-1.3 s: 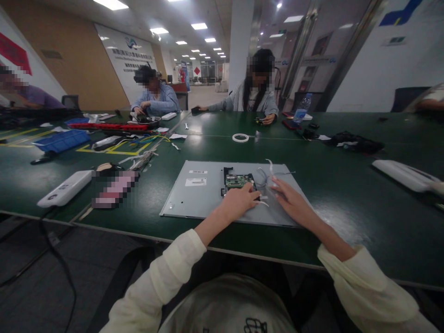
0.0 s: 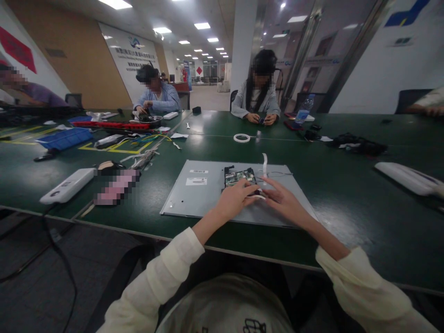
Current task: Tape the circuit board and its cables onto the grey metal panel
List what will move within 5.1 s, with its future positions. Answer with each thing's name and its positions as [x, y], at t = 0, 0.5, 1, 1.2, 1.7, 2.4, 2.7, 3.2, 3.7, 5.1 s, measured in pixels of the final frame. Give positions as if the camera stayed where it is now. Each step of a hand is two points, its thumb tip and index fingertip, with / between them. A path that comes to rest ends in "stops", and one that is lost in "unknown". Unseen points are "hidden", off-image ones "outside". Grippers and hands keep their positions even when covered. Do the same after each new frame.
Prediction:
white tape strip: [265, 165] [270, 165] [266, 167] [266, 167] [265, 166] [263, 168] [264, 168] [277, 167] [268, 171] [225, 167]
white tape strip: [264, 191] [268, 193] [266, 197] [267, 197] [267, 197] [266, 197] [267, 198] [266, 199] [266, 200] hidden
left hand: [257, 199]/[259, 188] [257, 205]/[258, 194] [258, 207]/[259, 196] [258, 208]/[258, 197] [258, 208]/[257, 195] [249, 208]/[253, 201] [246, 207]/[252, 200] [247, 207]/[254, 195] [232, 173]/[236, 170] [221, 169]/[221, 173]
right hand: [264, 198]/[261, 177] [269, 192]/[267, 177] [271, 194]/[265, 180] [270, 195]/[265, 181] [270, 195]/[265, 181] [263, 195]/[263, 180] [263, 196]/[266, 180] [277, 193]/[279, 177] [279, 179]/[276, 174] [234, 169]/[234, 171]

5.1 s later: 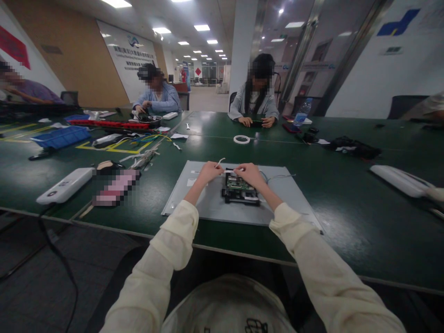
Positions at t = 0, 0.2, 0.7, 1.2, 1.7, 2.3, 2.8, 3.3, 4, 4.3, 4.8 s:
white tape strip: [227, 168] [227, 169] [229, 173] [230, 173] [234, 172] [238, 175] [235, 175] stops
white tape strip: hidden hidden hidden hidden hidden [229, 174] [230, 171] [229, 164] [227, 181] [227, 189] [226, 192]
left hand: [223, 170]/[222, 174] [222, 172]/[221, 174] [224, 173]/[221, 175] [221, 174]/[218, 174] [224, 171]/[225, 170] [233, 179]/[231, 179] [226, 174]/[228, 173] [221, 160]/[218, 162] [226, 177]/[225, 180] [227, 184]/[225, 187] [225, 185]/[225, 187]
right hand: [235, 171]/[235, 172] [234, 171]/[235, 173] [236, 174]/[236, 175] [239, 175]/[239, 174] [239, 169]/[236, 162] [233, 175]/[230, 175] [236, 174]/[234, 176] [238, 172]/[231, 164] [236, 190]/[230, 190] [237, 202]/[231, 201] [235, 206]/[230, 204]

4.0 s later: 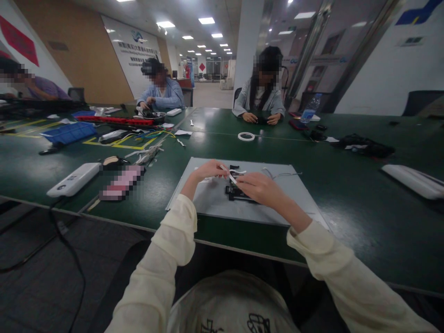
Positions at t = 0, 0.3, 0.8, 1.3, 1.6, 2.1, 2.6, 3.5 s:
white tape strip: [232, 178] [231, 186] [230, 189] [230, 188] [231, 190] [231, 192] [232, 194] [230, 190]
left hand: [230, 174]/[229, 176] [231, 181]/[229, 184] [229, 182]/[228, 184] [228, 182]/[229, 181] [228, 182]/[228, 182] [227, 182]/[228, 183] [227, 183]/[228, 179] [224, 181]/[223, 182]
right hand: [241, 187]/[235, 187] [242, 199]/[235, 198] [240, 203]/[234, 201] [239, 205]/[235, 203] [240, 206]/[235, 205] [240, 207]/[236, 207] [241, 212]/[237, 211] [241, 218]/[232, 205]

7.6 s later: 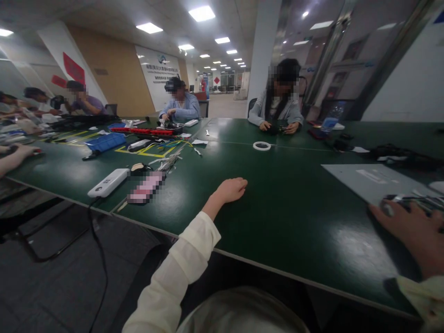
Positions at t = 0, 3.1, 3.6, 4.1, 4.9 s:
grey metal panel: [395, 199] [377, 202] stops
circuit board with cables: [413, 207] hidden hidden [357, 172] [256, 187]
white tape strip: [390, 197] [361, 192] stops
left hand: [242, 189]/[242, 192] [242, 190]/[241, 191] [243, 190]/[241, 191] [243, 189]/[241, 190] [255, 192]/[258, 182]

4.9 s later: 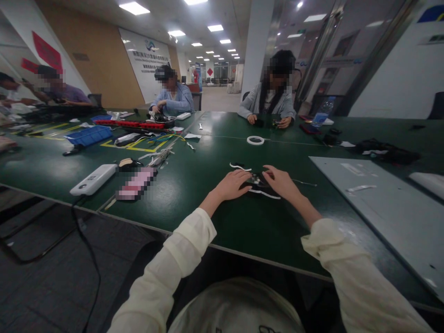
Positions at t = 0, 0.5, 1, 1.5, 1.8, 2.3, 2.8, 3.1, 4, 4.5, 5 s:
grey metal panel: [382, 205] [382, 205] [382, 205] [382, 205] [382, 205] [382, 205] [382, 205] [388, 211] hidden [365, 203] [350, 200]
white tape strip: [361, 188] [361, 188] [357, 189] [295, 163] [235, 181] [233, 186] [231, 186] [229, 185] [233, 184] [236, 184] [239, 185]
left hand: [251, 187]/[254, 176] [251, 189]/[254, 179] [250, 188]/[254, 179] [246, 182]/[251, 178] [243, 186]/[249, 179] [247, 185]/[251, 179] [248, 187]/[249, 177] [246, 187]/[249, 177] [251, 196]/[252, 178] [252, 199]/[250, 179] [256, 200]/[252, 179]

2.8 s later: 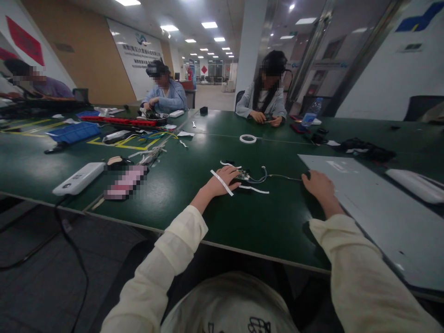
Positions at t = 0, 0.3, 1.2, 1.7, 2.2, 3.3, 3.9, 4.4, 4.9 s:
grey metal panel: [364, 203] [361, 201] [349, 196] [336, 190] [327, 189] [349, 193] [331, 194] [295, 198] [274, 192]
circuit board with cables: [237, 178] [237, 178] [238, 177] [239, 176] [239, 177] [233, 161] [235, 161] [235, 161] [246, 160]
white tape strip: [230, 165] [230, 165] [231, 164] [231, 164] [231, 164] [220, 146] [221, 146] [221, 145] [232, 137]
white tape strip: [254, 189] [253, 190] [253, 189] [253, 190] [252, 189] [250, 173] [250, 173] [252, 170] [266, 173]
white tape strip: [222, 182] [221, 182] [224, 181] [226, 181] [229, 181] [220, 177] [221, 176] [221, 176] [231, 178]
left hand: [240, 184]/[241, 174] [238, 184]/[241, 174] [242, 192]/[243, 175] [243, 195]/[242, 176] [247, 196]/[244, 176] [242, 181]/[236, 160] [244, 181]/[237, 160] [244, 178]/[237, 158] [255, 180]/[248, 156]
right hand: [306, 177]/[310, 174] [308, 175]/[308, 171] [280, 172]/[274, 170] [270, 174]/[265, 173] [264, 175]/[260, 172] [269, 179]/[264, 176] [264, 180]/[266, 172] [242, 191]/[242, 179] [227, 194]/[226, 183]

